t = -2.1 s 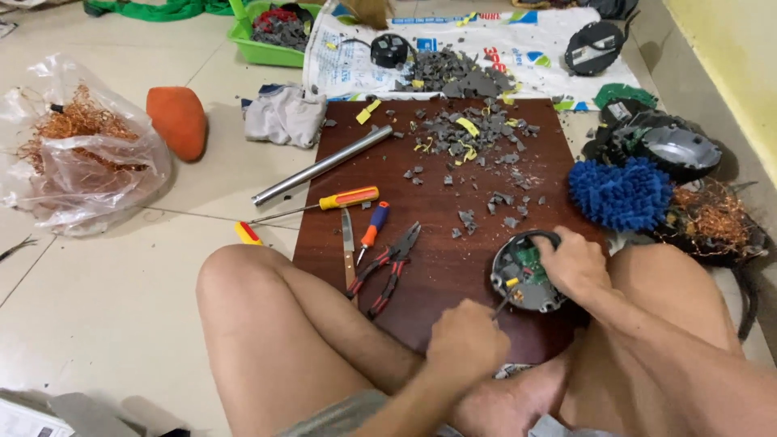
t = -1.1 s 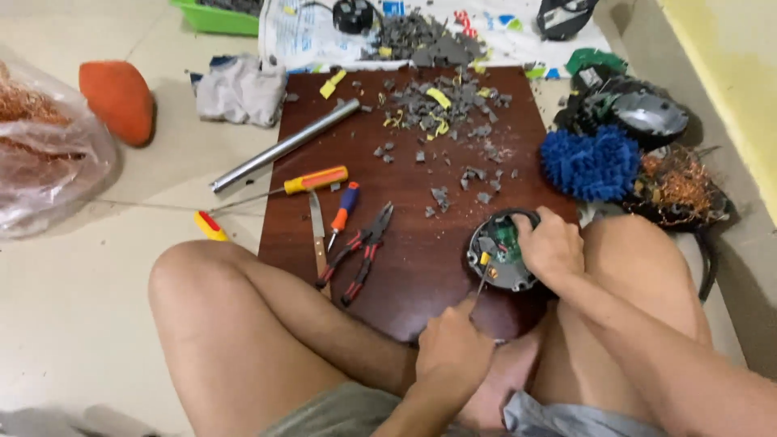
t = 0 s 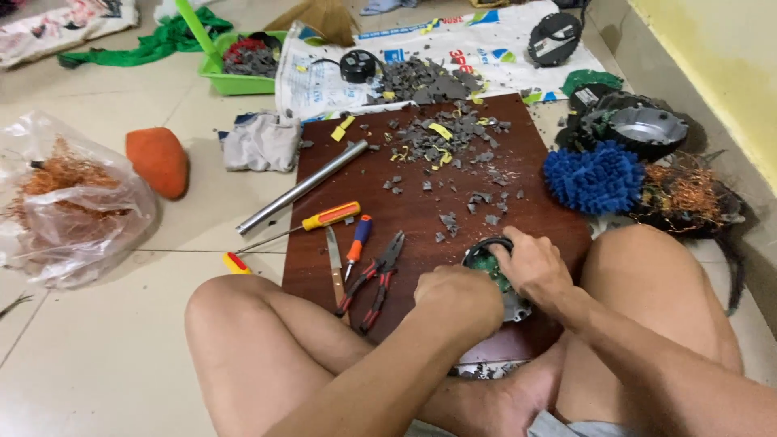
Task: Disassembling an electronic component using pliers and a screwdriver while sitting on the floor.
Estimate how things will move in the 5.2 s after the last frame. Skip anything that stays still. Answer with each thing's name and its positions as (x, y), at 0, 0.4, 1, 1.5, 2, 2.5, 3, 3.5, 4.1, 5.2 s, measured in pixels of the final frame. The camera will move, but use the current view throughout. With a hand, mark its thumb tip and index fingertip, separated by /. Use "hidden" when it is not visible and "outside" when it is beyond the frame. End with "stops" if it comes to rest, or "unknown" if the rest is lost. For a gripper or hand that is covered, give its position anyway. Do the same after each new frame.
round black motor housing with green circuit board: (499, 278) (500, 276) (514, 264) (514, 266) (516, 271) (525, 273) (500, 273) (493, 282) (484, 274) (490, 275)
long screwdriver with dark blue handle: (469, 326) (475, 333) (503, 321) (417, 285) (394, 289) (443, 274) stops
red and black pliers: (376, 274) (376, 274) (376, 274) (376, 274) (376, 274) (380, 272) (412, 260) (427, 280) (435, 327) (454, 316)
small yellow capacitor: (484, 284) (480, 286) (490, 270) (491, 270) (496, 258) (499, 260) (474, 273) hidden hidden (476, 270)
small copper coil: (493, 297) (489, 299) (493, 291) (496, 284) (490, 285) (483, 287) (477, 288) (471, 298) hidden hidden
left hand: (475, 276)/(468, 288) (466, 354)/(467, 342) (486, 335)/(496, 309) (406, 307)/(402, 292) (396, 323)/(407, 286) (373, 289)/(361, 269) (410, 266)/(398, 261) (427, 289)/(419, 275) (469, 335)/(450, 345) (473, 323)/(457, 329)
right hand: (496, 247)/(501, 237) (504, 240)/(517, 246) (528, 231)/(540, 239) (526, 239)/(538, 208) (501, 257)/(507, 231) (504, 208)/(529, 200) (513, 261)/(537, 236) (506, 262)/(507, 252) (495, 265)/(496, 239) (500, 263)/(511, 241)

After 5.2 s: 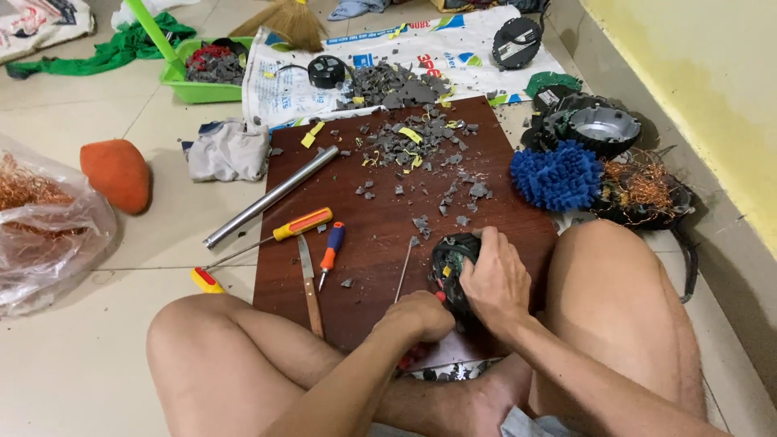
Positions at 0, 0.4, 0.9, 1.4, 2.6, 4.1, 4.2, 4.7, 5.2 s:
round black motor housing with green circuit board: (460, 274) (455, 277) (491, 238) (489, 249) (482, 256) (484, 280) (489, 275) (496, 274) (512, 270)
long screwdriver with dark blue handle: (396, 300) (396, 300) (396, 300) (396, 300) (380, 302) (382, 317) (383, 317) (388, 316) (437, 329)
red and black pliers: (429, 318) (436, 319) (428, 297) (428, 306) (349, 280) stops
small yellow capacitor: (447, 271) (454, 264) (462, 256) hidden hidden hidden hidden hidden hidden
small copper coil: hidden hidden hidden hidden hidden (464, 294) (471, 288) (476, 283) (490, 279)
left hand: (446, 324)/(431, 331) (457, 303)/(460, 317) (417, 310)/(414, 301) (412, 319)/(412, 314) (395, 322)/(379, 305) (418, 318)/(427, 312) (437, 349)/(442, 341) (427, 318)/(431, 312) (463, 359)/(475, 354)
right hand: (470, 262)/(479, 240) (479, 270)/(485, 264) (504, 234)/(540, 235) (467, 257)/(483, 284) (501, 251)/(502, 220) (462, 253)/(462, 243) (470, 245)/(473, 238) (494, 244)/(485, 237) (513, 241)/(517, 226)

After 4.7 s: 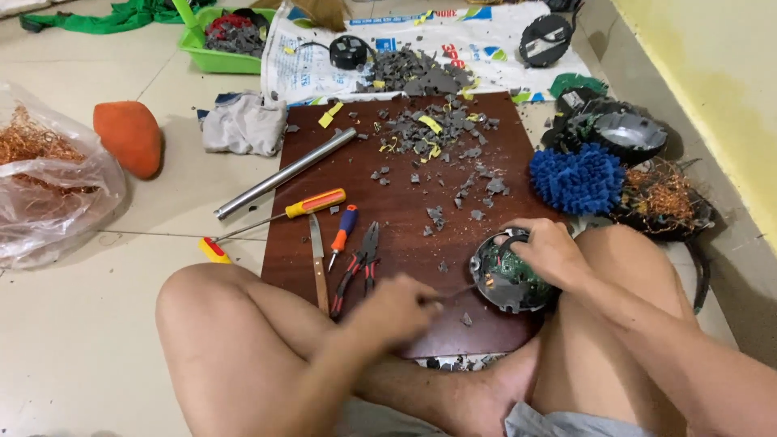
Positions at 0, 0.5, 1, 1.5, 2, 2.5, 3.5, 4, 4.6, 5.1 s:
long screwdriver with dark blue handle: (439, 299) (480, 318) (436, 296) (468, 310) (468, 308) (468, 307) (438, 302) (442, 307) (427, 303) (468, 318)
small copper coil: (488, 279) (500, 276) (494, 291) (491, 276) (489, 273) (488, 271) (488, 293) (489, 284) (491, 300) (482, 279)
left hand: (440, 309)/(442, 304) (472, 353)/(482, 349) (436, 299)/(447, 295) (465, 336)/(471, 321) (503, 318)/(500, 316) (471, 326)/(480, 324) (431, 306)/(445, 300) (435, 315)/(450, 308) (426, 306)/(442, 303) (464, 346)/(470, 323)
right hand: (511, 241)/(501, 234) (528, 241)/(532, 226) (508, 252)/(493, 238) (510, 240)/(515, 234) (515, 248)/(508, 234) (512, 239)/(528, 236) (511, 251)/(500, 239) (492, 245)/(497, 250) (489, 259)/(482, 249) (508, 246)/(508, 228)

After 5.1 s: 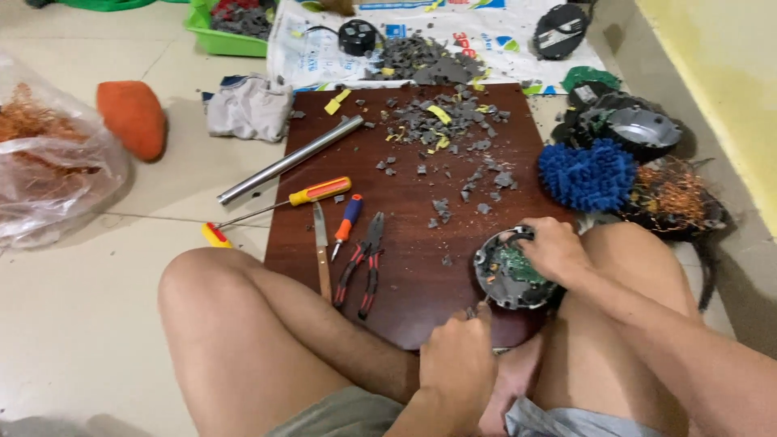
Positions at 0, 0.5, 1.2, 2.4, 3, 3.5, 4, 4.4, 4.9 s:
round black motor housing with green circuit board: (516, 268) (522, 270) (521, 269) (517, 291) (520, 273) (519, 278) (519, 274) (520, 226) (527, 228)
long screwdriver with dark blue handle: (477, 312) (463, 296) (404, 279) (450, 301) stops
red and black pliers: (363, 257) (363, 257) (363, 257) (374, 255) (402, 279) (406, 279) (406, 277) (395, 263) (394, 267)
small copper coil: (492, 273) (496, 273) (495, 273) (491, 292) hidden hidden hidden hidden (460, 268)
left hand: (473, 340)/(480, 317) (448, 320)/(472, 303) (410, 297)/(403, 288) (386, 291)/(359, 251) (407, 300)/(383, 274) (409, 309)/(396, 280) (408, 308)/(395, 277) (409, 286)/(385, 267) (379, 280)/(354, 264)
right hand: (520, 242)/(520, 223) (527, 242)/(521, 235) (533, 246)/(530, 225) (510, 271)/(523, 249) (501, 267)/(505, 250) (505, 265)/(518, 274) (500, 256)/(505, 255) (531, 201)/(542, 198) (459, 275)/(462, 276)

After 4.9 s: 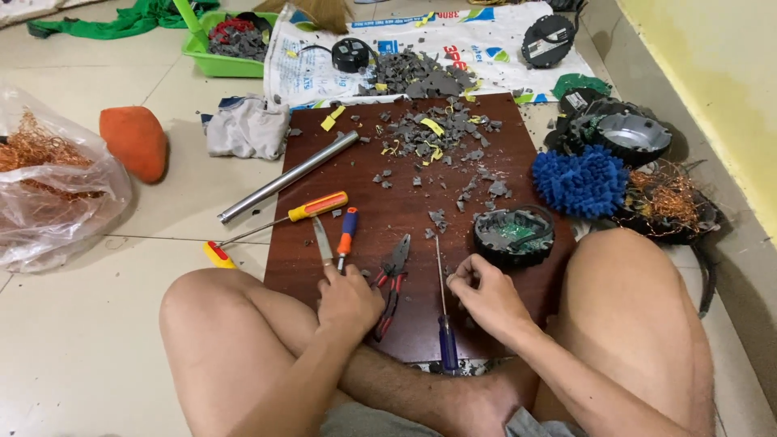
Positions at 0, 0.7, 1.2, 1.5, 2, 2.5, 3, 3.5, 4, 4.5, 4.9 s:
red and black pliers: (388, 279) (406, 282) (428, 304) (428, 307) (423, 294) (406, 287) (406, 287) (406, 286) (406, 290) (394, 293) (398, 288)
small copper coil: (452, 278) (453, 271) (458, 259) (458, 261) (459, 259) (456, 274) (454, 279) (453, 279) (454, 284) (464, 275) (461, 282)
left hand: (374, 292)/(350, 278) (409, 295)/(391, 290) (431, 334)/(427, 333) (423, 329)/(430, 331) (411, 314)/(408, 302) (400, 304)/(402, 265) (390, 301)/(403, 263) (392, 299)/(405, 266) (393, 305)/(400, 266) (382, 334)/(383, 275) (383, 308)/(390, 266)
right hand: (451, 285)/(454, 286) (452, 270)/(455, 265) (460, 265)/(464, 261) (458, 268)/(460, 262) (476, 245)/(462, 263) (461, 270)/(461, 270) (455, 276)/(459, 271) (453, 280)/(464, 272) (458, 287)/(466, 274) (468, 278)/(471, 267) (465, 274)/(469, 264)

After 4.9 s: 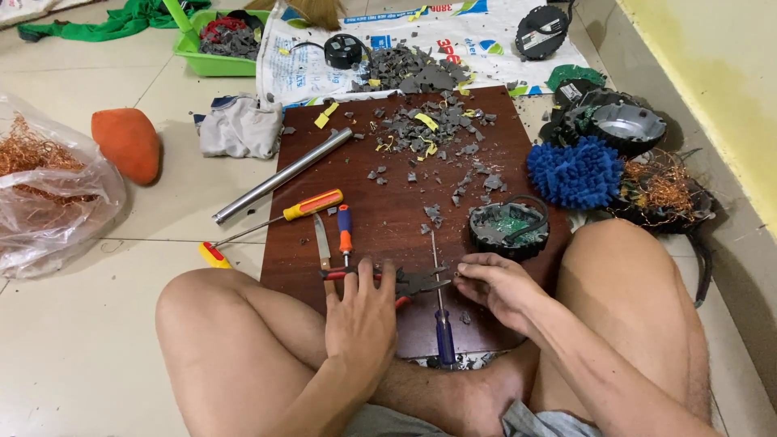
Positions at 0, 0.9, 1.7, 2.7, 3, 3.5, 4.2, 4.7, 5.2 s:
small copper coil: (456, 277) (452, 281) (450, 282) (445, 283) (444, 285) (442, 284) (447, 282) (444, 283) (442, 286)
left hand: (379, 304)/(385, 262) (395, 298)/(398, 270) (391, 309)/(393, 273) (384, 296)/(397, 265) (387, 303)/(395, 265) (385, 300)/(395, 261) (384, 297)/(397, 267) (389, 300)/(393, 268) (391, 304)/(394, 275)
right hand: (460, 269)/(464, 258) (453, 277)/(457, 274) (453, 282)/(455, 282) (444, 273)/(449, 274) (449, 282)/(449, 278) (449, 283)/(444, 281) (455, 284)/(451, 279) (450, 285)/(449, 280) (446, 289)/(444, 286)

